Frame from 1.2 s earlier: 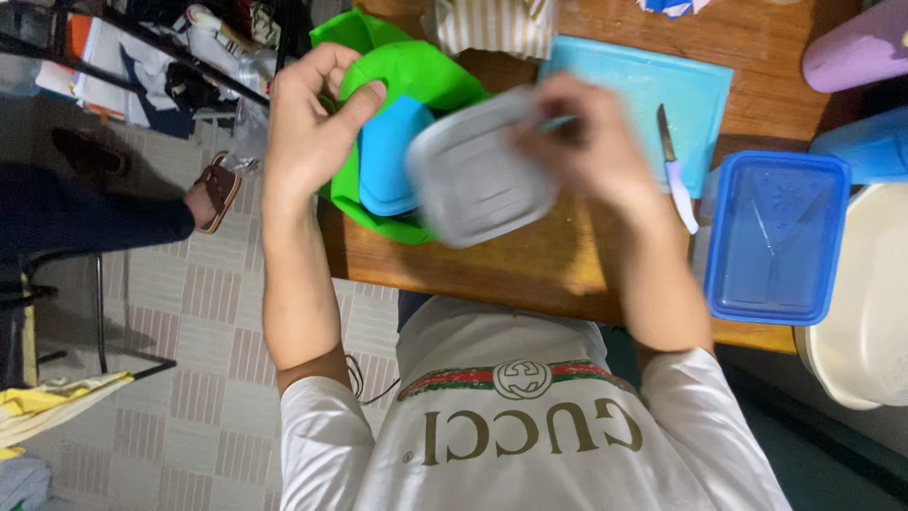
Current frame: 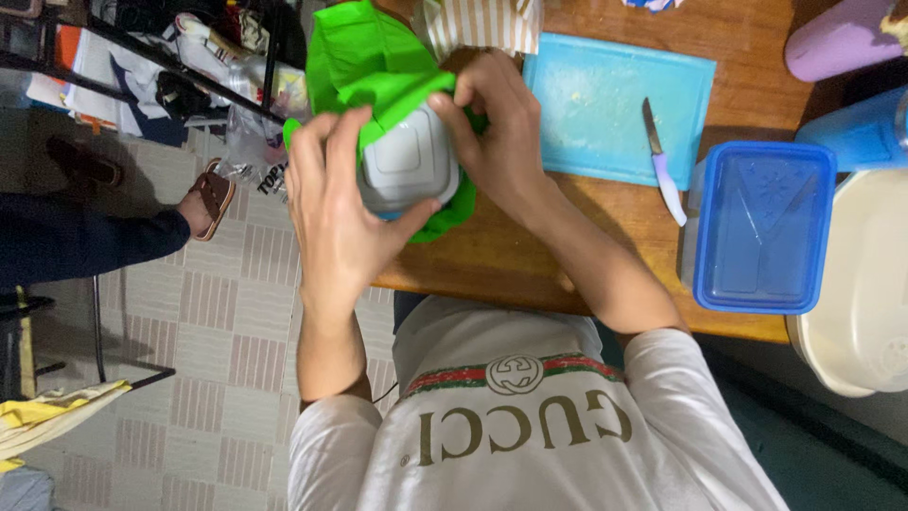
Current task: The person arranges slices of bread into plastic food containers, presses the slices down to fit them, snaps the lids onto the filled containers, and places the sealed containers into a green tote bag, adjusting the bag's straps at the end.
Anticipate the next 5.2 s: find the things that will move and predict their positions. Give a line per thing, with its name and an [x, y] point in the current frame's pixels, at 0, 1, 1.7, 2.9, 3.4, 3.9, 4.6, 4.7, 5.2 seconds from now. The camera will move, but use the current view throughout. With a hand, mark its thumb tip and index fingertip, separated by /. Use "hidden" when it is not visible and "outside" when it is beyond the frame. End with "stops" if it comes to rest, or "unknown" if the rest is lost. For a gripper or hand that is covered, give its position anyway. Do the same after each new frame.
green tote bag: [380, 99] [402, 144] [402, 155] [392, 168] [391, 167] [399, 168] [400, 136] [404, 138] [407, 150]
grey-lidded square food container: [409, 159] [390, 165] [431, 132] [422, 98] stops
blue tumbler with white flip lid: [858, 135] [858, 135] [858, 135] [858, 135] [875, 124] [716, 164] [344, 183] [346, 179] [356, 179]
left hand: [428, 206]/[365, 117] [355, 223]/[351, 231] [333, 261]/[307, 258] [320, 208]/[298, 185] [339, 219]/[305, 188] [317, 219]/[270, 201] [288, 202]/[260, 184] [297, 211]/[256, 197] [350, 249]/[353, 245]
right hand: [438, 101]/[467, 95] [432, 198]/[485, 98] [385, 184]/[365, 163] [837, 98]/[901, 71] [893, 112]/outside [727, 242]/[856, 187] [369, 256]/[343, 188] [366, 253]/[345, 182] [374, 254]/[356, 178]

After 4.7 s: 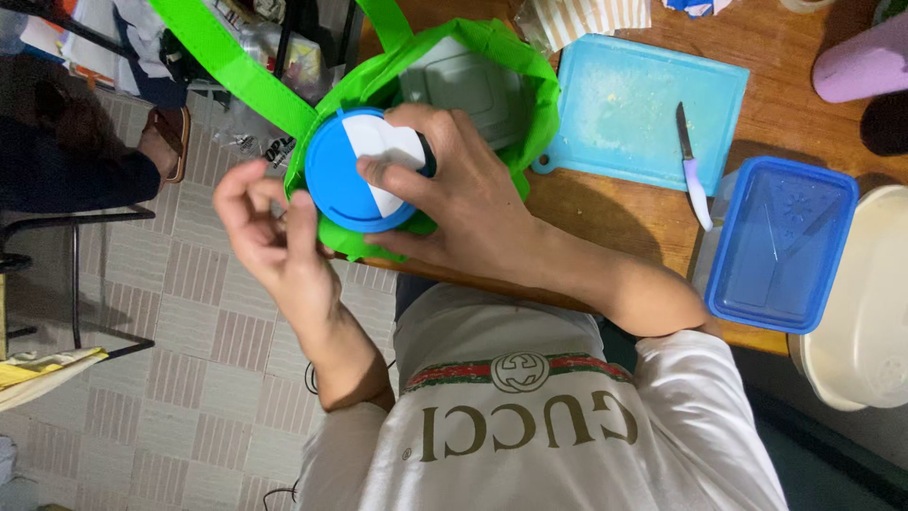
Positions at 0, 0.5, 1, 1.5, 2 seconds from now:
left hand: [307, 197]/[266, 181] [356, 240]/[359, 236] [276, 61]/[301, 77] [220, 80]/[281, 105] [192, 50]/[266, 92]
right hand: [377, 245]/[365, 172] [385, 247]/[376, 169] [386, 238]/[369, 160] [502, 32]/[499, 18] [505, 46]/[508, 21]

